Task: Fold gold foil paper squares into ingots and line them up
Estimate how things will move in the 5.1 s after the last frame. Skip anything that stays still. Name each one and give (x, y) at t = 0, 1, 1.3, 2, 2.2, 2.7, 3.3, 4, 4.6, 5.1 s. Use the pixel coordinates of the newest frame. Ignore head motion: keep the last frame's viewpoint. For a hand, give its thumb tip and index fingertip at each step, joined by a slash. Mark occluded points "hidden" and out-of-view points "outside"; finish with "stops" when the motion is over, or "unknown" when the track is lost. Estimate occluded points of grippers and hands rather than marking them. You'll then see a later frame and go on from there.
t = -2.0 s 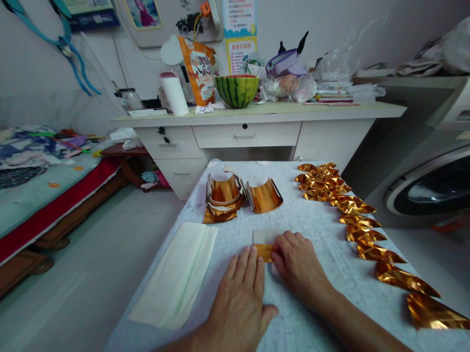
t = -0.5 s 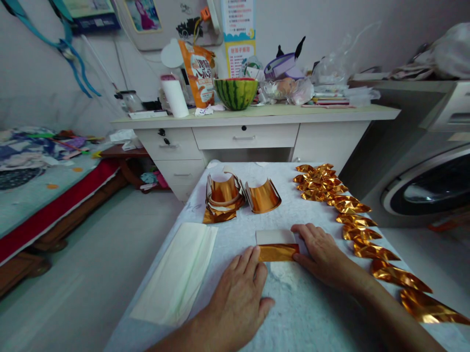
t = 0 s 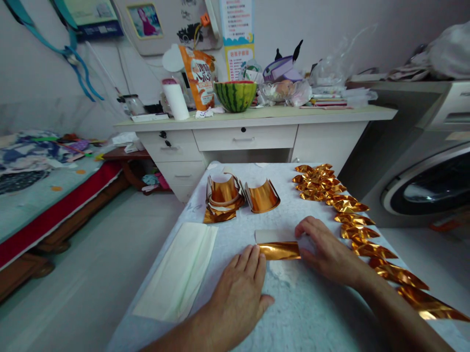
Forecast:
gold foil paper square with white backing: (278, 245) (278, 244) (277, 244) (273, 255) (273, 255) (272, 247) stops
left hand: (273, 299)/(266, 257) (265, 249)/(268, 254) (261, 240)/(263, 247) (260, 264)/(270, 260) (275, 274)/(273, 264) (275, 264)/(276, 266) (273, 265)/(274, 267) (269, 261)/(272, 267) (265, 261)/(269, 266) (264, 262)/(268, 265)
right hand: (306, 249)/(297, 242) (296, 246)/(289, 250) (299, 252)/(289, 253) (284, 262)/(280, 269) (285, 264)/(279, 268) (297, 266)/(285, 264) (293, 263)/(287, 265) (285, 258)/(285, 266) stops

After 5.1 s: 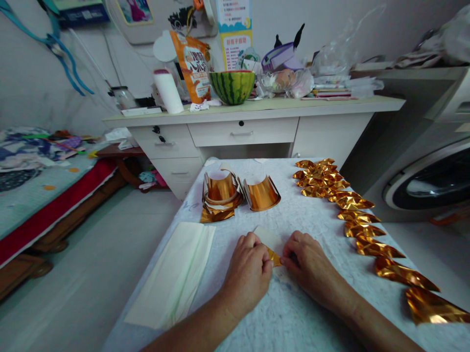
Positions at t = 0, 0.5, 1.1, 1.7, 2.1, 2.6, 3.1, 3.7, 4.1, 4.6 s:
gold foil paper square with white backing: (272, 248) (273, 251) (273, 250) (271, 250) (266, 248) (265, 243) (276, 242) (280, 243) (277, 251) (274, 250)
left hand: (263, 263)/(268, 266) (264, 263)/(270, 264) (264, 262)/(270, 264) (263, 263)/(269, 260) (264, 261)/(257, 224) (258, 241)/(253, 220) (255, 248)/(247, 218) (284, 275)/(282, 278) (277, 280)/(281, 284) (274, 271)/(275, 276)
right hand: (285, 257)/(285, 263) (285, 257)/(282, 258) (281, 259)/(280, 252) (287, 251)/(285, 240) (286, 259)/(284, 247) (285, 251)/(285, 225) (291, 235)/(294, 222) (289, 238)/(288, 227) (290, 248)/(285, 252) (283, 273)/(279, 272)

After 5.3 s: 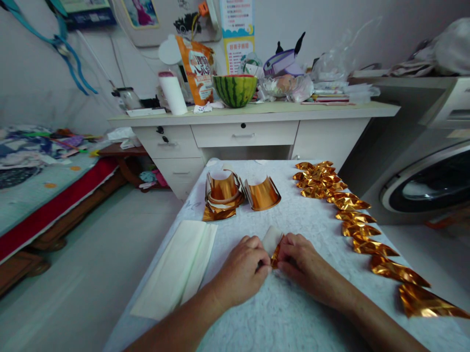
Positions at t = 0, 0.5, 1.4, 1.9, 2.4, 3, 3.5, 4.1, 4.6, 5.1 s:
left hand: (268, 268)/(270, 273) (265, 266)/(266, 272) (263, 265)/(266, 267) (269, 270)/(267, 269) (268, 266)/(268, 269) (265, 265)/(266, 267) (264, 266)/(266, 266) (264, 266)/(266, 265) (269, 265)/(266, 260) (269, 265)/(265, 232)
right hand: (281, 263)/(281, 270) (281, 261)/(280, 267) (279, 259)/(279, 264) (280, 260)/(279, 265) (278, 260)/(280, 265) (280, 260)/(279, 263) (280, 262)/(277, 259) (293, 264)/(274, 250) (286, 239)/(283, 231) (285, 242)/(286, 239)

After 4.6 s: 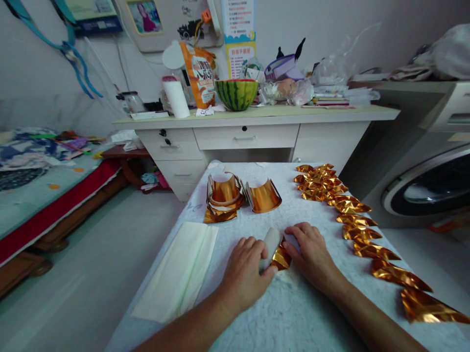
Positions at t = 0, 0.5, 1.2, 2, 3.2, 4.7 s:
gold foil paper square with white backing: (275, 251) (275, 253) (281, 236) (266, 243) (269, 254) (278, 265)
left hand: (270, 268)/(266, 262) (269, 268)/(265, 234) (274, 250)/(257, 220) (255, 233)/(249, 230) (256, 252)/(270, 247) (270, 260)/(280, 262)
right hand: (287, 241)/(284, 233) (285, 245)/(286, 242) (294, 230)/(298, 232) (282, 255)/(275, 240) (284, 280)/(268, 259) (295, 246)/(282, 242)

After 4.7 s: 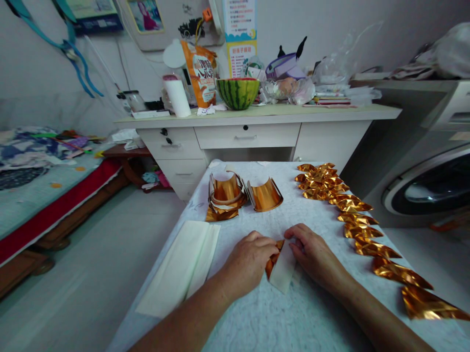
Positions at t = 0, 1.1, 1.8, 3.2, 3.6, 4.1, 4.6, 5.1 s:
left hand: (272, 258)/(282, 260) (275, 260)/(285, 259) (273, 256)/(285, 246) (271, 254)/(282, 242) stops
right hand: (296, 245)/(283, 240) (293, 240)/(282, 243) (287, 240)/(288, 246) (301, 237)/(292, 221) (298, 279)/(281, 268) (284, 273)/(276, 269) (296, 269)/(279, 262) (303, 262)/(290, 249)

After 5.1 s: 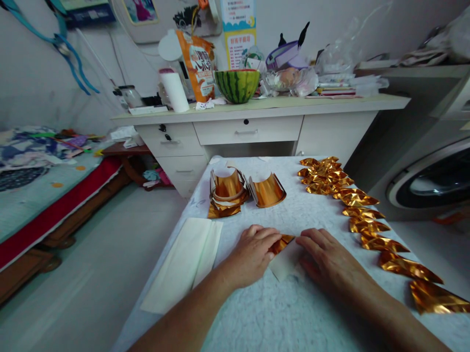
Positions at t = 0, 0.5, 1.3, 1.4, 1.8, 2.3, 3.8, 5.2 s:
gold foil paper square with white backing: (284, 254) (285, 254) (285, 250) (285, 250) (283, 249) (280, 247) stops
left hand: (273, 254)/(286, 237) (272, 255)/(286, 239) (276, 253)/(291, 239) (277, 253)/(290, 239) (277, 254)/(290, 239) (274, 257)/(289, 238) (269, 251)/(275, 248) (273, 258)/(276, 259)
right hand: (307, 257)/(294, 245) (305, 247)/(301, 241) (314, 251)/(293, 242) (311, 255)/(291, 246) (300, 255)/(287, 252) (283, 263)/(279, 268) (283, 255)/(284, 261) (283, 256)/(283, 257)

